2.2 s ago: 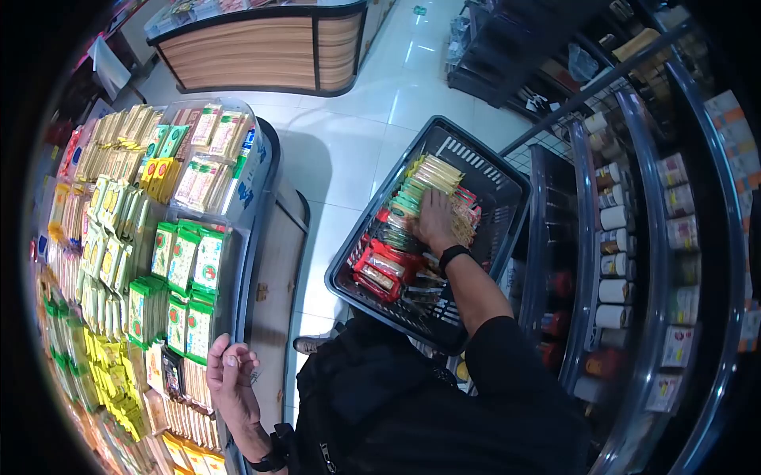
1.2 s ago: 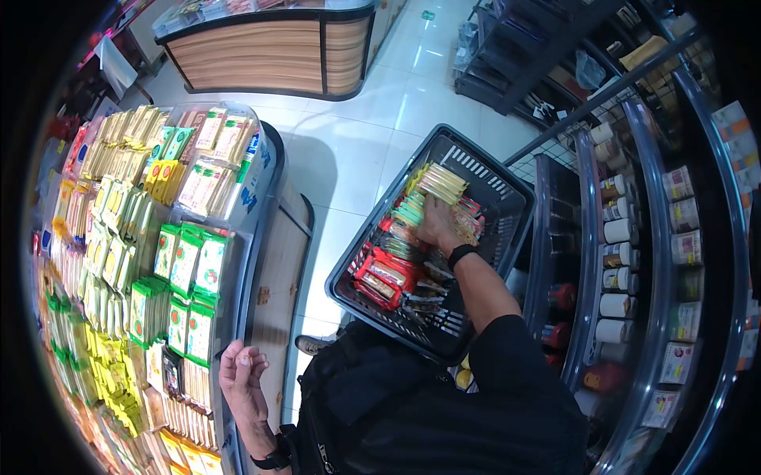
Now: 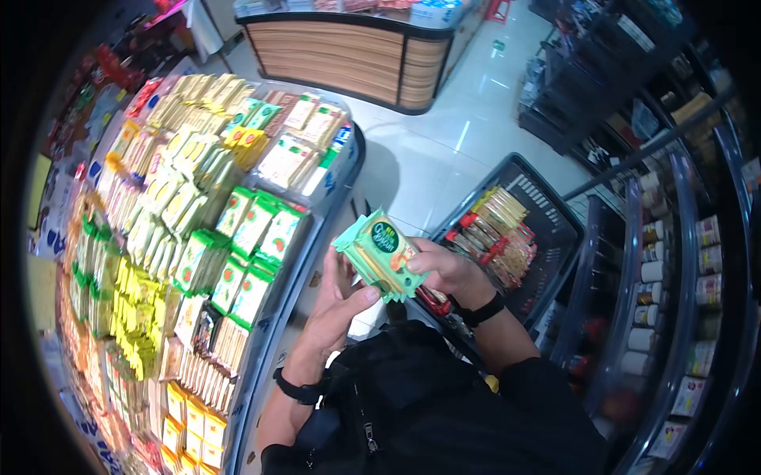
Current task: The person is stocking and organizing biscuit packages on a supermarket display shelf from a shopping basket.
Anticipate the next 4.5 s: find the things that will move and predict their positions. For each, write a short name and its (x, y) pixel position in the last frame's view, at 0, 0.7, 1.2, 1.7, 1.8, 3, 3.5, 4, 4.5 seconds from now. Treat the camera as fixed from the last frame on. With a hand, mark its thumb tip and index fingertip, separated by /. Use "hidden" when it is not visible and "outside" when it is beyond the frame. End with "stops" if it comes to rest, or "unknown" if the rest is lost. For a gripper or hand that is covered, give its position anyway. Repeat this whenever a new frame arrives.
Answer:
stack of mint-green biscuit packs: (380, 254) (315, 275) (308, 278) (302, 282) (303, 282) (300, 284) (307, 280) (316, 272) (279, 258)
left hand: (377, 292)/(351, 234) (320, 276)/(323, 255) (279, 292)/(301, 252) (283, 304)/(302, 255) (287, 306)/(303, 258) (287, 304)/(297, 259) (309, 295)/(313, 260) (313, 275)/(308, 256) (276, 283)/(260, 255)
right hand: (412, 266)/(371, 251) (331, 300)/(326, 248) (332, 291)/(330, 246) (326, 296)/(323, 250) (322, 303)/(321, 250) (323, 302)/(331, 244) (318, 321)/(326, 250) (328, 291)/(341, 251) (291, 249)/(293, 233)

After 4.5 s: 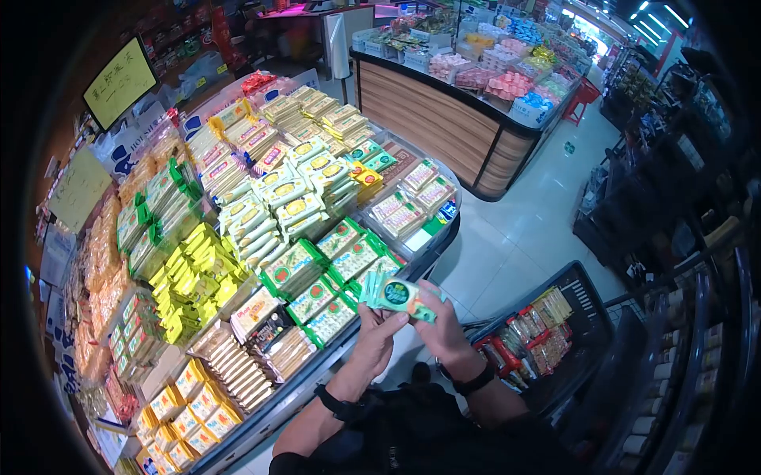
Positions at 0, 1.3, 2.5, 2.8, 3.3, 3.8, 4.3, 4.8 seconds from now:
stack of mint-green biscuit packs: (402, 296) (390, 154) (387, 162) stops
left hand: (404, 316)/(385, 288) (325, 285)/(325, 274) unknown
right hand: (420, 293)/(413, 279) (391, 141)/(390, 147) (388, 136)/(400, 136) (413, 137)/(416, 137) (402, 166)/(400, 168) (402, 166)/(402, 166) (426, 155)/(420, 153) (615, 300)/(616, 293)

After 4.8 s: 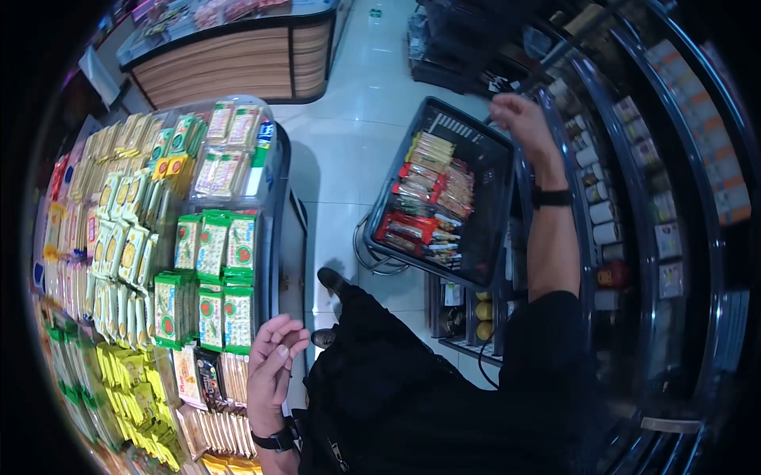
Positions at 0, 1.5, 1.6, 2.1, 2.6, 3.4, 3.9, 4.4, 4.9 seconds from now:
stack of yellow biscuit packs: (430, 150) (429, 147) (425, 148) (428, 147) (440, 140) (394, 233) (354, 270) (379, 265) (370, 280)
left hand: (283, 346)/(285, 317) (371, 289)/(360, 278) (370, 289)/(358, 278) (372, 289)/(359, 281) (366, 291)/(359, 280) (419, 256)/(365, 233) (368, 284)/(350, 266) (388, 267)/(350, 253) (370, 284)/(335, 267)
right hand: (492, 109)/(490, 103) (429, 165)/(436, 138) (429, 168)/(433, 140) (431, 166)/(434, 136) (437, 153)/(439, 133) (426, 244)/(370, 210) (385, 306)/(364, 231) (405, 280)/(354, 239) (399, 292)/(338, 257)

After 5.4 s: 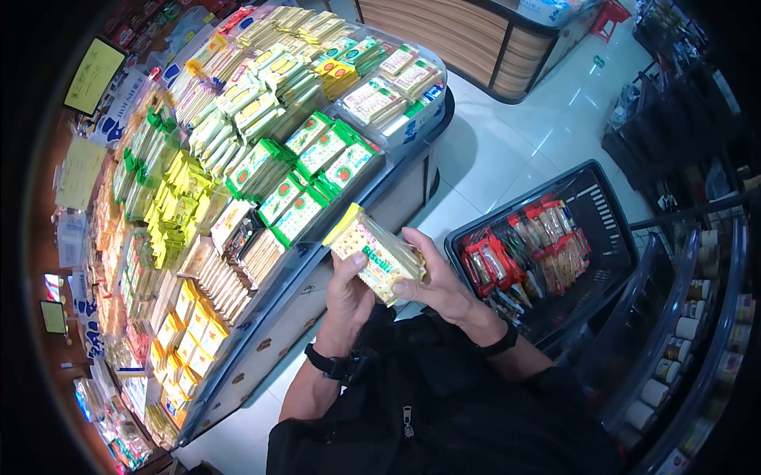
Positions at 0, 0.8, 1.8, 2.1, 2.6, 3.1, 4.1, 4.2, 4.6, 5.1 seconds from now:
stack of yellow biscuit packs: (375, 254) (386, 249) (385, 244) (383, 232) (404, 223) (369, 203) (339, 173) (337, 171) (337, 172) (364, 171)
left hand: (362, 255)/(368, 226) (348, 247)/(367, 218) (353, 240)/(345, 214) (353, 227)/(371, 203) (388, 233)/(406, 204) (358, 219)/(379, 191) (306, 184)/(340, 157) (304, 183)/(339, 157) (300, 182)/(333, 156) (323, 177)/(357, 157)
right hand: (399, 287)/(402, 236) (403, 278)/(424, 217) (406, 268)/(419, 210) (395, 272)/(420, 213) (416, 267)/(447, 206) (376, 249)/(410, 189) (324, 213)/(374, 156) (323, 213)/(373, 155) (321, 214)/(374, 154) (341, 214)/(404, 159)

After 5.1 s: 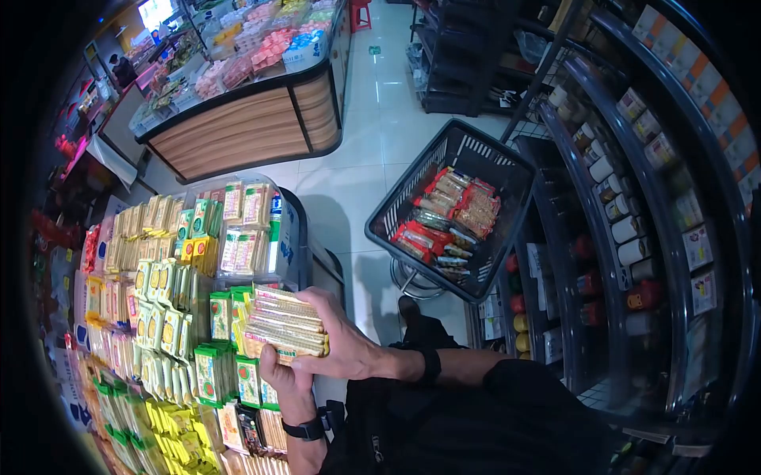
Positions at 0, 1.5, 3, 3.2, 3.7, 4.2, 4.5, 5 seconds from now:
stack of yellow biscuit packs: (285, 322) (197, 252) (167, 249) (163, 231) (134, 215) (117, 209) (115, 226) (120, 251)
left hand: (264, 349)/(270, 312) (200, 257)/(181, 269) (157, 247)/(156, 254) (152, 223)/(153, 232) (130, 213)/(124, 233) (174, 299)/(160, 299) (195, 332)/(200, 340) (196, 333)/(209, 345)
right hand: (300, 364)/(302, 293) (212, 249)/(199, 204) (172, 221)/(165, 212) (168, 207)/(163, 205) (139, 199)/(136, 205) (117, 195)/(117, 207) (112, 219)/(115, 222) (114, 244)/(121, 241)

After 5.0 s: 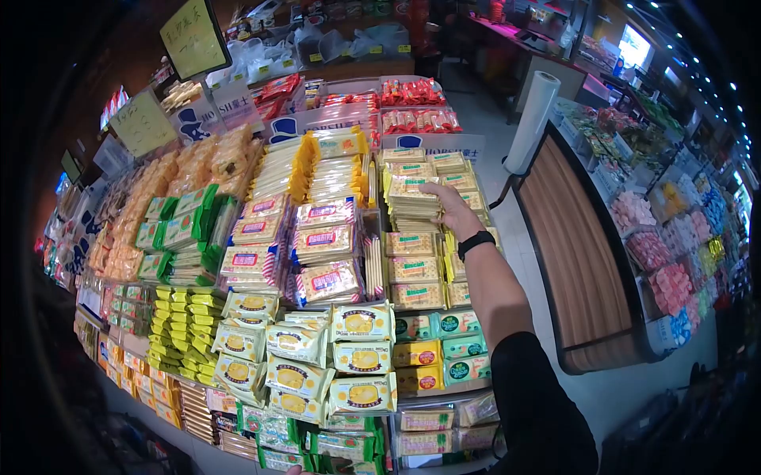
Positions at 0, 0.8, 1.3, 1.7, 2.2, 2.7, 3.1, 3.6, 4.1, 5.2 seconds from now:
pink and green cracker pack: hidden hidden (487, 387) (487, 387) (487, 387) (487, 387) (481, 387) (495, 382) (502, 413) (489, 407)
left hand: outside/(298, 467) outside/(309, 462) outside/(312, 463) outside/(327, 465) outside outside outside outside outside outside
right hand: (419, 189)/(429, 185) (424, 180)/(446, 179) (460, 181)/(461, 190) (548, 170)/(542, 175) (676, 399)/(669, 396) (522, 404)/(529, 393) (495, 387)/(507, 378) (522, 376)/(527, 371) (521, 434)/(524, 428) (510, 406)/(517, 389)

